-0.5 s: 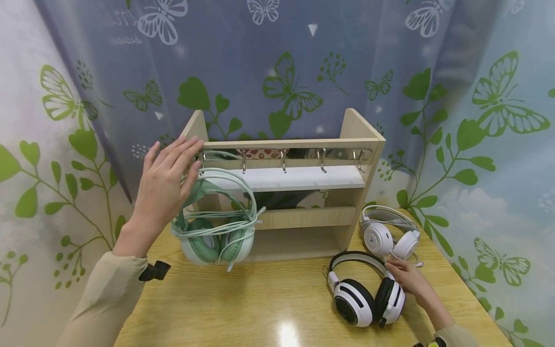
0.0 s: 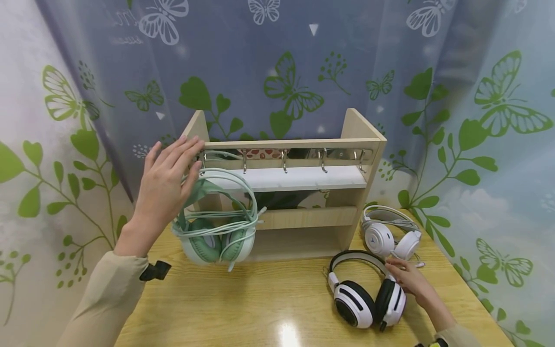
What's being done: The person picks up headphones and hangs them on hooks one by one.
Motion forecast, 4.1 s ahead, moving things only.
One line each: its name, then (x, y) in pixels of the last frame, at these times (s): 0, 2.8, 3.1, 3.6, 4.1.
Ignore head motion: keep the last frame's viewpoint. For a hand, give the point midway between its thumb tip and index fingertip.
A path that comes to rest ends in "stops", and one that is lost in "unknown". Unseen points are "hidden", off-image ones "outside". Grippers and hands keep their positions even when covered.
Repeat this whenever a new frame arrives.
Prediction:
black and white headphones: (367, 290) (365, 283) (362, 280) (358, 277) (356, 271)
right hand: (382, 258) (380, 242) (379, 240) (376, 238) (376, 233)

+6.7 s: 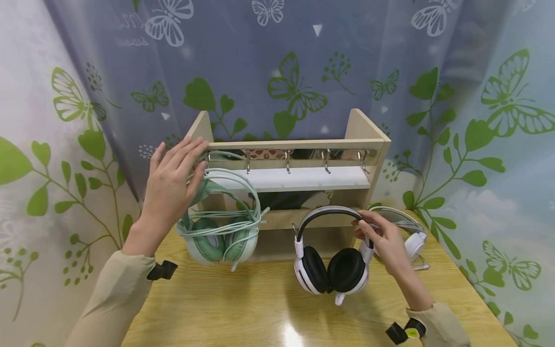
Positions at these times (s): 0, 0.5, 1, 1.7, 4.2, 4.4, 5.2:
black and white headphones: (333, 254) (328, 252) (322, 250) (317, 249) (304, 235) (303, 232) (301, 223)
right hand: (352, 215) (348, 214) (343, 211) (337, 208) (326, 193) (325, 190) (323, 179)

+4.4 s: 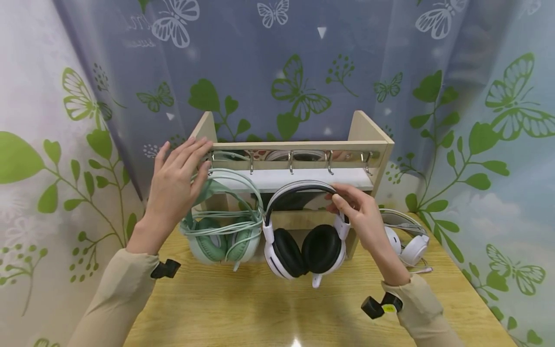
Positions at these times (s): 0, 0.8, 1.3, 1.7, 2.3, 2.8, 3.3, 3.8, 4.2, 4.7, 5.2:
black and white headphones: (305, 232) (304, 223) (305, 218) (304, 217) (302, 220) (298, 215) stops
right hand: (328, 191) (326, 181) (328, 176) (326, 177) (323, 175) (318, 176) (318, 174) (318, 176) (322, 175) (329, 179) (336, 189)

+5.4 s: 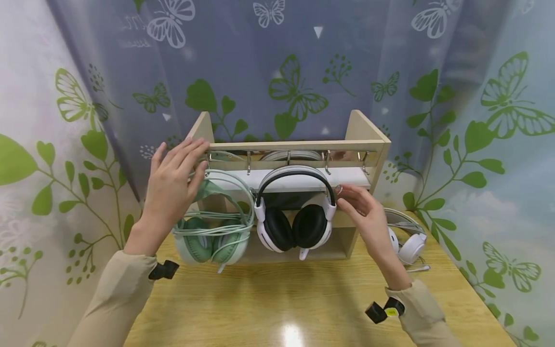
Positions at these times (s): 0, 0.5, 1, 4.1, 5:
white headphones with gray cable: (401, 238) (401, 238) (401, 238) (391, 244) (390, 249)
right hand: (337, 192) (358, 201) (379, 206) (399, 240) (398, 246)

